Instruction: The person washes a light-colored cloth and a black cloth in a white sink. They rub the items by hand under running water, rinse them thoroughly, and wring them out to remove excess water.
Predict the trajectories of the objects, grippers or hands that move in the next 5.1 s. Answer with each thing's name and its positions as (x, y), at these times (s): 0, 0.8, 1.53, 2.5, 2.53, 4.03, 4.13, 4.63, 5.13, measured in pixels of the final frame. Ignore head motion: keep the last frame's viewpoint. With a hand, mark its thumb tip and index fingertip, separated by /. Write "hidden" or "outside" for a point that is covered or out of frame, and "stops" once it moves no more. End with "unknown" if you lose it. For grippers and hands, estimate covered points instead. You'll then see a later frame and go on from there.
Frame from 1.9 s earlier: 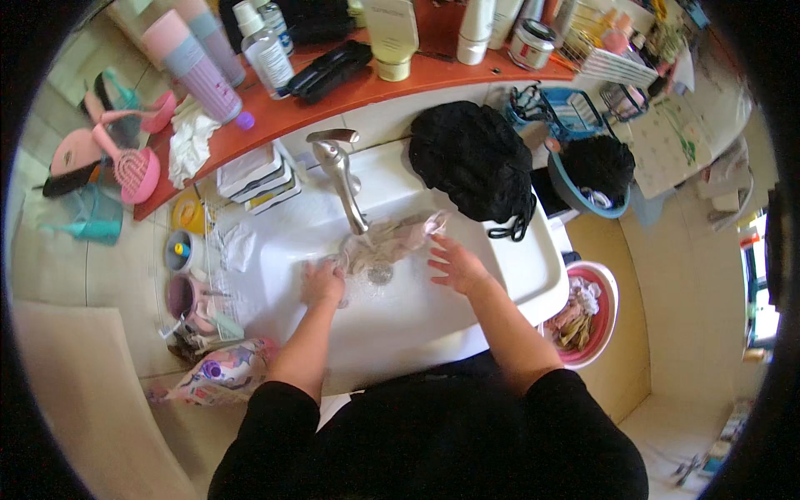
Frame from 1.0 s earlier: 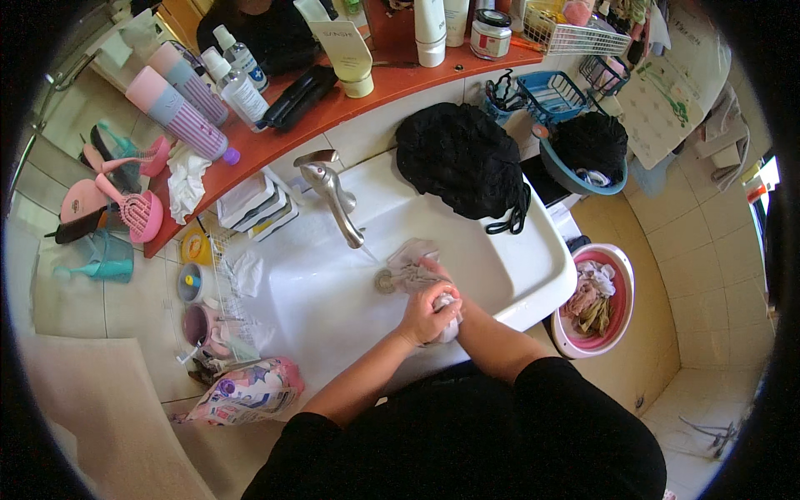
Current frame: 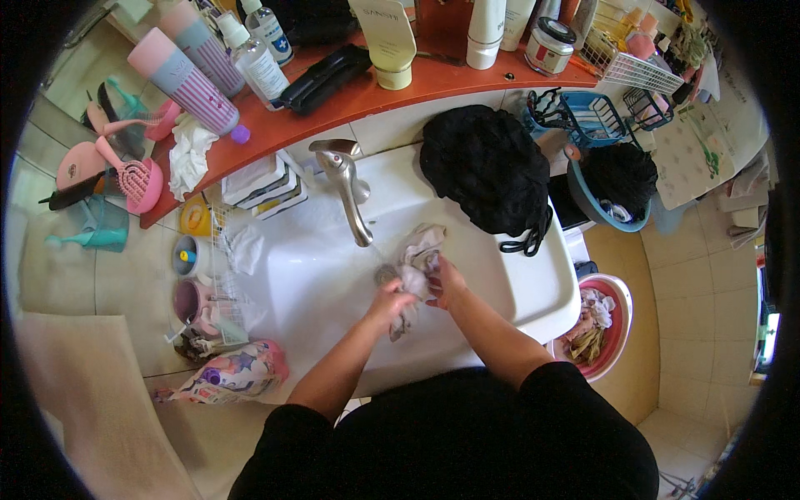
light beige cloth: (415, 269) (396, 270) (412, 261) (432, 279) (427, 277) (421, 270) (403, 270) (394, 282) (398, 278)
left hand: (414, 299)/(415, 290) (378, 296)/(374, 280) (428, 274)/(421, 278) (474, 303)/(469, 293) (473, 300)/(467, 292) (396, 259)/(386, 259) (365, 269)/(356, 261) (320, 299)/(325, 291) (365, 283)/(344, 263)
right hand: (438, 255)/(430, 266) (436, 252)/(444, 249) (429, 256)/(409, 256) (424, 242)/(406, 257) (422, 245)/(404, 258) (421, 264)/(417, 264) (440, 239)/(436, 247) (474, 253)/(475, 236) (442, 265)/(442, 252)

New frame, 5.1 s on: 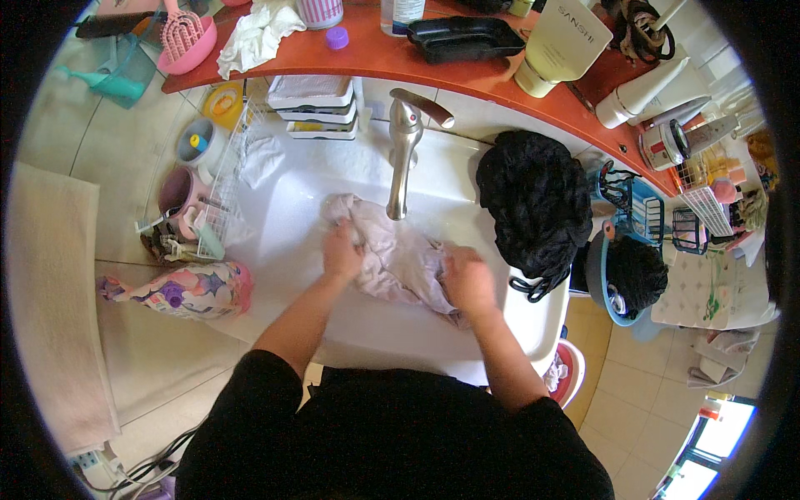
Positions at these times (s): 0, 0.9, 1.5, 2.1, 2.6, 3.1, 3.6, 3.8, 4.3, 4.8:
light beige cloth: (398, 259) (419, 255) (398, 300) (401, 244) (415, 247) (423, 252) (417, 244) (424, 262) (400, 254) (426, 249)
left hand: (361, 247)/(348, 218) (375, 267)/(372, 249) (326, 292)/(337, 265) (367, 263)/(365, 233) (368, 249)/(361, 247) (377, 279)/(372, 246) (420, 280)/(416, 257) (466, 321)/(470, 295) (363, 255)/(358, 234) (436, 293)/(437, 275)
right hand: (447, 269)/(453, 256) (419, 296)/(421, 274) (475, 289)/(462, 289) (428, 283)/(418, 269) (432, 288)/(421, 276) (400, 314)/(390, 304) (448, 252)/(440, 253) (457, 235)/(417, 239) (445, 243)/(448, 237) (457, 251)/(434, 264)

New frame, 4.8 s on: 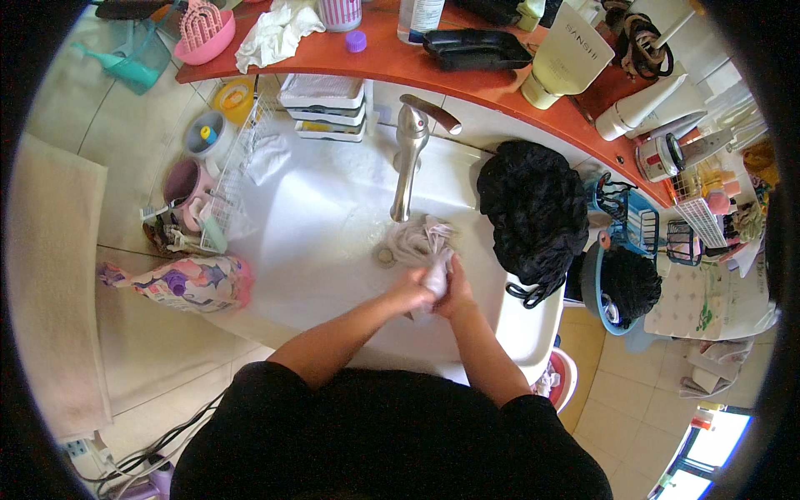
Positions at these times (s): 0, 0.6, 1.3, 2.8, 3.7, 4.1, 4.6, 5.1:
light beige cloth: (425, 252) (412, 261) (441, 278) (434, 266) (436, 274) (431, 279) (411, 253) (426, 263)
left hand: (433, 296)/(434, 279) (368, 260)/(361, 247) (448, 314)/(465, 294) (469, 299)/(466, 282) (445, 309)/(455, 282) (441, 284)/(440, 272) (370, 269)/(372, 242) (473, 318)/(467, 306)
right hand: (456, 256)/(432, 268) (451, 252)/(444, 246) (461, 246)/(432, 245) (442, 250)/(419, 241) (462, 245)/(430, 248) (440, 255)/(418, 251) (452, 250)/(465, 244) (445, 233)/(416, 233)

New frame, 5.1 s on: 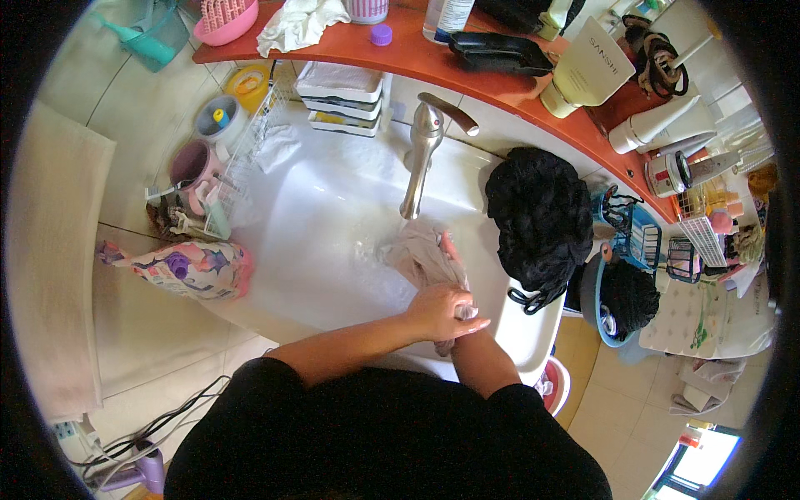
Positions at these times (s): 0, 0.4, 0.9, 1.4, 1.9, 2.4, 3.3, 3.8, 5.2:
light beige cloth: (429, 262) (409, 268) (417, 241) (436, 260) (420, 248) (421, 273) (449, 276) (417, 304) (554, 396)
left hand: (473, 320)/(468, 308) (391, 239)/(387, 234) (400, 267)/(396, 243) (468, 299)/(458, 286) (369, 271)/(377, 243) (423, 286)/(432, 257) (452, 284)/(450, 278) (449, 338)/(446, 331) (461, 308)/(474, 286)
right hand: (449, 234)/(420, 232) (424, 253)/(426, 243) (449, 245)/(425, 253) (418, 254)/(420, 244) (457, 252)/(477, 246) (421, 270)/(433, 234) (478, 255)/(435, 251) (423, 294)/(413, 297) (568, 406)/(566, 392)

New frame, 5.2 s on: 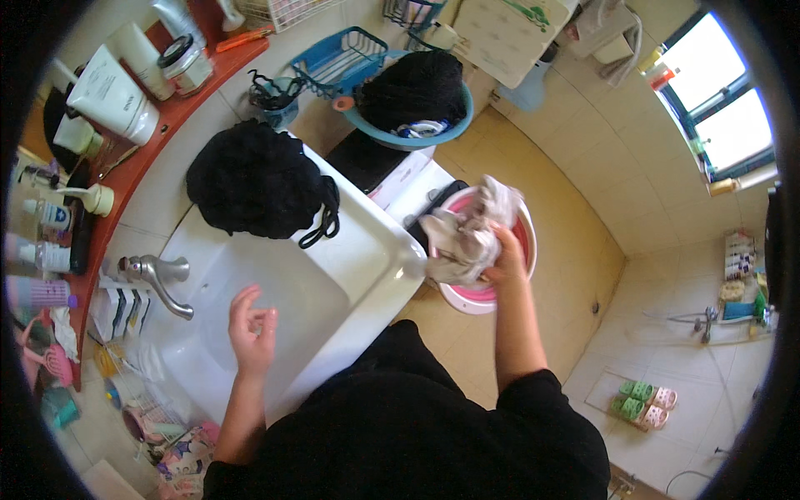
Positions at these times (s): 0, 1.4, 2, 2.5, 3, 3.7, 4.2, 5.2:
black cloth: (254, 177) (219, 232) (212, 293) (259, 316) (265, 303) (250, 318) (269, 293) (262, 306)
left hand: (273, 313)/(259, 293) (209, 334)/(235, 312) (172, 420)/(179, 405) (266, 330)/(245, 323) (277, 307)/(276, 299) (226, 340)/(220, 340) (286, 317)/(276, 313) (267, 326)/(257, 320)
right hand: (487, 227)/(475, 216) (202, 346)/(194, 330) (238, 233)/(241, 236) (302, 314)/(288, 291) (271, 265)/(270, 283) (272, 259)/(275, 244) (268, 272)/(262, 286) (280, 295)/(277, 268)

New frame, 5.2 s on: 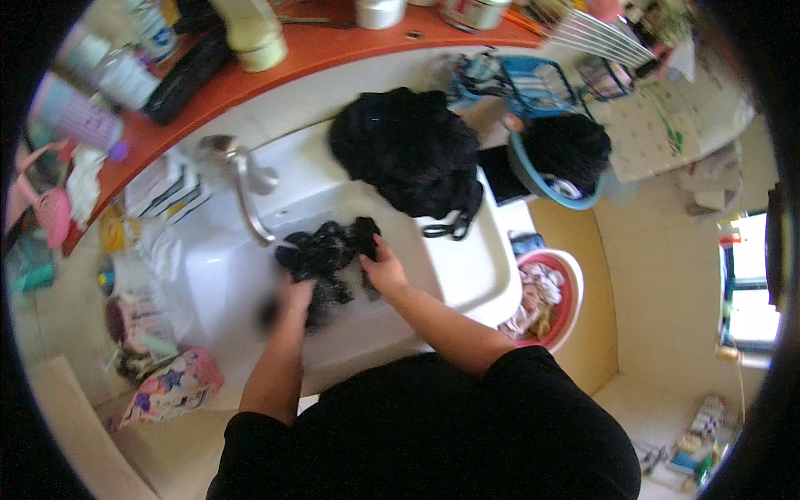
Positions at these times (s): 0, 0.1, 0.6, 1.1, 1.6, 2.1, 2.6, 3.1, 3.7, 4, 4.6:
black cloth: (325, 259) (332, 264) (335, 263) (331, 266) (317, 250) (318, 264) (276, 270) (253, 267) (334, 254) (345, 253) (325, 267)
left hand: (315, 279)/(304, 266) (339, 278)/(331, 263) (309, 250)/(301, 251) (309, 271)/(294, 265) (358, 259)/(342, 251) (316, 288)/(297, 264) (232, 291)/(235, 268) (191, 280)/(189, 260) (324, 271)/(304, 257) (391, 292)/(380, 269) (292, 268)/(284, 265)
right hand: (356, 260)/(365, 232) (345, 256)/(346, 239) (344, 243)/(337, 241) (350, 253)/(349, 234) (331, 246)/(323, 246) (360, 260)/(367, 246) (335, 284)/(319, 230) (327, 263)/(314, 239) (363, 222)/(366, 233) (354, 210)/(326, 232) (347, 231)/(341, 237)

